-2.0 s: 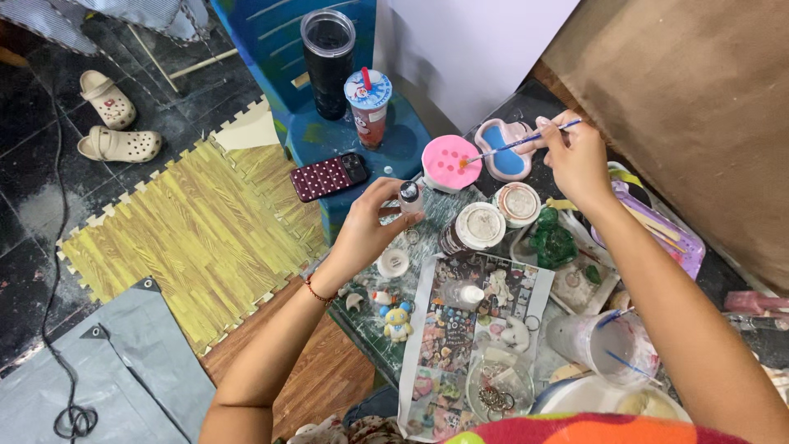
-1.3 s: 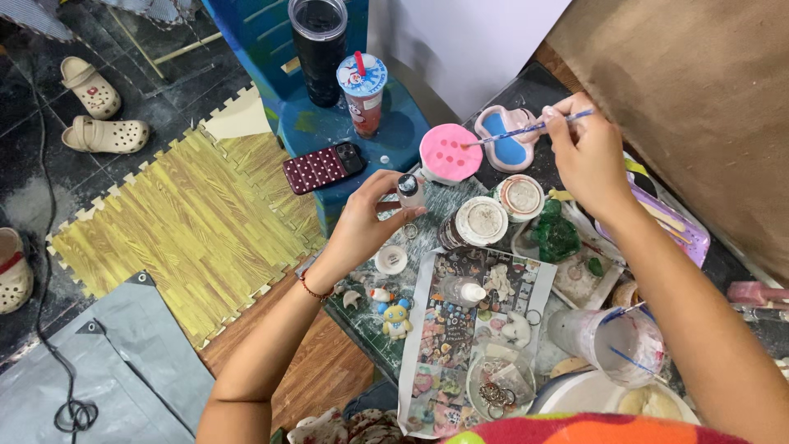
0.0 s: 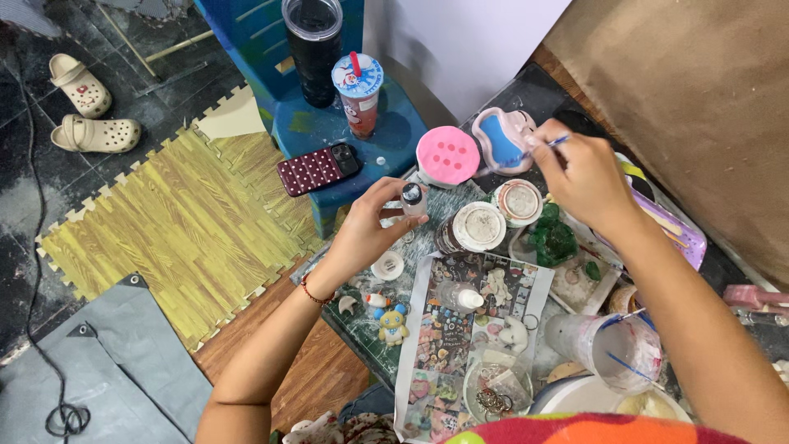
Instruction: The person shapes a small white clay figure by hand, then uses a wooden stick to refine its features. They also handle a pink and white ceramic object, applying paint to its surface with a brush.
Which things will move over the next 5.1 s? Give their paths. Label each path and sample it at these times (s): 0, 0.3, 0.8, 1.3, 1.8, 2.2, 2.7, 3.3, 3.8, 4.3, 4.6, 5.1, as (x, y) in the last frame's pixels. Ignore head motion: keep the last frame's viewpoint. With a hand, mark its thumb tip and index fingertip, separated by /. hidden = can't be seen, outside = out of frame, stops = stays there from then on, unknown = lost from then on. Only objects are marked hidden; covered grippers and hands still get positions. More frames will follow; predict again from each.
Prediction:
blue paintbrush: (549, 143) (542, 142) (497, 152) (502, 146) (477, 166) (492, 129) (494, 144) (678, 277) (676, 339) (678, 367) stops
small clear bottle with black top: (413, 200) (415, 206) (421, 215) (426, 228) (430, 247) (431, 262) (433, 274) (423, 275) stops
left hand: (424, 219)/(423, 191) (424, 228)/(426, 197) (427, 237)/(428, 204) (427, 250)/(435, 217) (432, 265)/(439, 238) (427, 282)/(437, 253) (422, 289)/(436, 263) (424, 297)/(442, 256) (538, 338)/(541, 329) (382, 347)/(399, 329) (370, 383)/(369, 351) (319, 350)/(309, 327)
right hand: (526, 140)/(529, 137) (521, 138)/(522, 138) (500, 135)/(496, 137) (496, 149)/(484, 144) (495, 163)/(487, 161) (515, 117)/(507, 126) (523, 127)/(518, 135) outside/(760, 295) (661, 365)/(680, 350) outside/(532, 432) (417, 434)/(430, 408) (346, 353)/(367, 327)

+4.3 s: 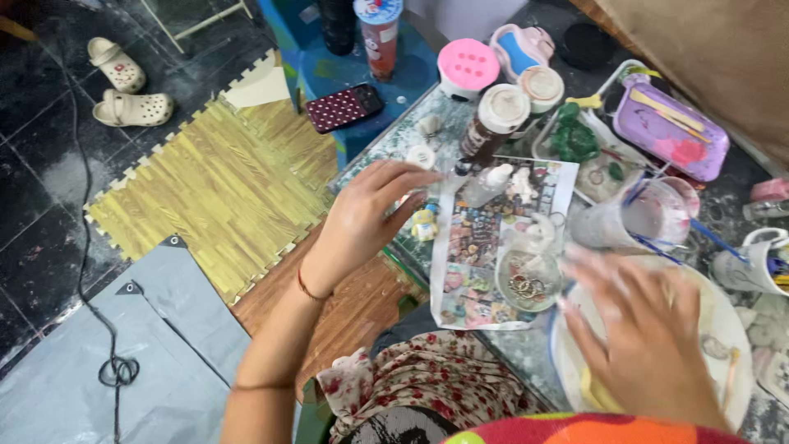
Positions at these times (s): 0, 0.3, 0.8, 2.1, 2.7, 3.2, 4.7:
left hand: (421, 207)/(438, 181) (408, 264)/(407, 226) (359, 237)/(350, 209) (353, 216)/(337, 184) (413, 294)/(397, 276) (431, 303)/(433, 286) (351, 187)/(337, 169)
right hand: (564, 312)/(569, 266) (455, 306)/(467, 281) (383, 247)/(401, 219) (393, 241)/(396, 222) (431, 279)/(425, 268) (484, 299)/(481, 281) (418, 277)/(416, 261)

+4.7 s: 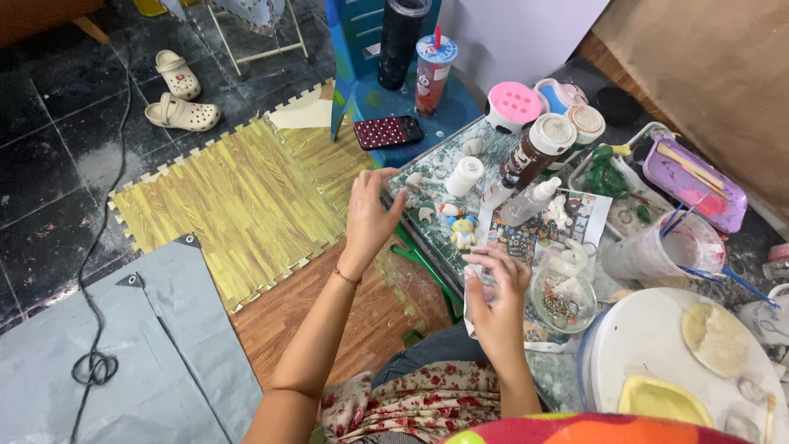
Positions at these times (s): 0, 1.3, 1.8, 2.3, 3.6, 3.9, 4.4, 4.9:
small grey clay charm: (414, 180) (505, 306) (531, 337) (425, 184) (401, 185) (404, 191) (409, 199) (409, 199)
left hand: (409, 193)/(399, 175) (490, 292)/(513, 278) (517, 323)/(539, 314) (415, 181)/(423, 162) (414, 170)/(410, 140) (456, 151)/(457, 128) (468, 150)/(469, 142) (489, 141)/(493, 126)
right hand: (467, 277)/(468, 262) (535, 307)/(530, 293) (561, 331)/(566, 312) (534, 280)/(536, 256) (464, 197)/(473, 179) (496, 192)/(505, 177) (513, 198)/(532, 180) (505, 199)/(522, 179)

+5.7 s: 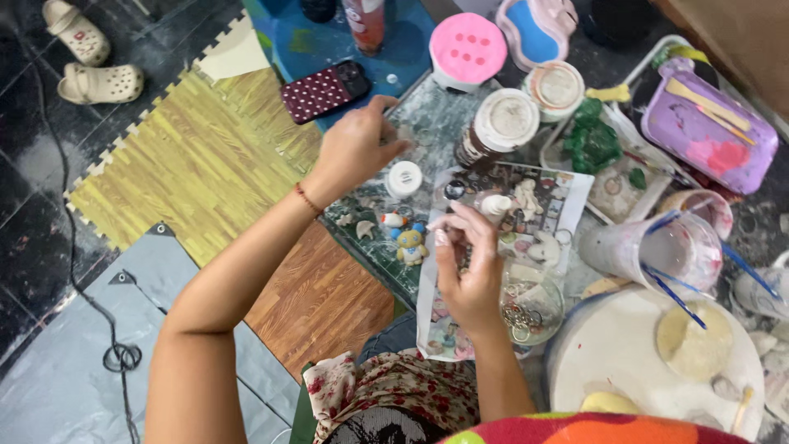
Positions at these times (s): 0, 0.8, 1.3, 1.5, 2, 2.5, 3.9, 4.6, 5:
rounded grey clay charm: (404, 133) (415, 147) stops
left hand: (407, 148)/(392, 109) (635, 340)/(630, 319) outside outside outside outside outside outside (779, 437)/outside
right hand: (440, 234)/(457, 205) (624, 368)/(643, 349) outside outside outside outside outside outside outside

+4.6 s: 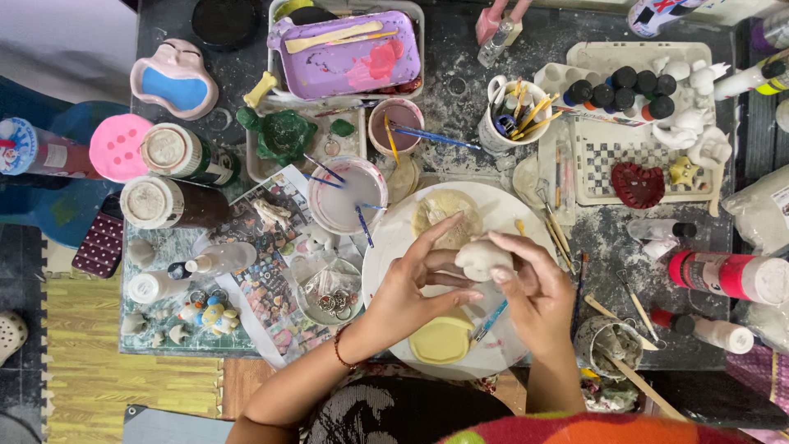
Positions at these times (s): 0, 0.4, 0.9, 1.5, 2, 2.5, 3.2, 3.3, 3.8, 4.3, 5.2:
white clay figure: (483, 260) (485, 252) (478, 257) (477, 265) (487, 228) (535, 194) (517, 174) (519, 178) (536, 200) (540, 207) (551, 216)
wooden sculpting stick: (520, 228) (520, 228) (520, 228) (520, 228) (535, 263) (665, 252) (622, 257) (621, 253) (638, 248) (644, 255) (665, 261)
left hand: (474, 301)/(458, 214) (475, 286)/(457, 228) (467, 288)/(458, 254) (464, 264)/(479, 238) (467, 220)/(487, 199) (506, 190)/(531, 154) (486, 182)/(521, 112) (494, 183)/(525, 116) (508, 209)/(541, 135) (515, 225)/(543, 148) (530, 223)/(560, 175)
right hand: (495, 271)/(499, 240) (506, 257)/(507, 230) (503, 264)/(495, 242) (527, 287)/(534, 247) (540, 283)/(554, 277) (628, 249)/(636, 242) (601, 256)/(628, 245) (607, 251)/(633, 234) (634, 246)/(649, 236) (623, 259)/(649, 240) (637, 249)/(657, 242)

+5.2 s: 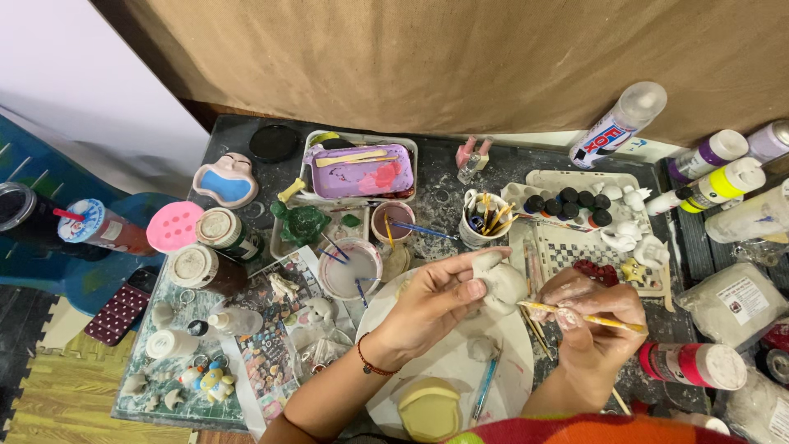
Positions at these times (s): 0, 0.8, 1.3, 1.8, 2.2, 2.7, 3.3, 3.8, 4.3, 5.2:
white clay figure: (499, 282) (491, 280) (485, 278) (470, 282) (475, 288) (476, 288) (477, 289) (481, 287) (482, 295) (496, 291)
wooden sculpting stick: (582, 317) (595, 326) (590, 331) (558, 333) (541, 349) (561, 328) (561, 323) (580, 305) (586, 302) (596, 302)
left hand: (482, 285)/(505, 255) (472, 274)/(509, 253) (470, 277)/(502, 243) (448, 248)/(505, 251) (445, 248)/(509, 270) (449, 248)/(507, 277) (450, 244)/(501, 281) (464, 265)/(496, 270) (496, 338)/(488, 272) (503, 328)/(512, 267)
right hand: (563, 309)/(579, 306) (581, 321)/(599, 314) (591, 335)/(593, 315) (550, 331)/(561, 314) (516, 335)/(519, 324) (552, 324)/(562, 310) (548, 326)/(563, 309) (579, 298)/(587, 307) (591, 304)/(583, 299) (600, 293)/(604, 297)

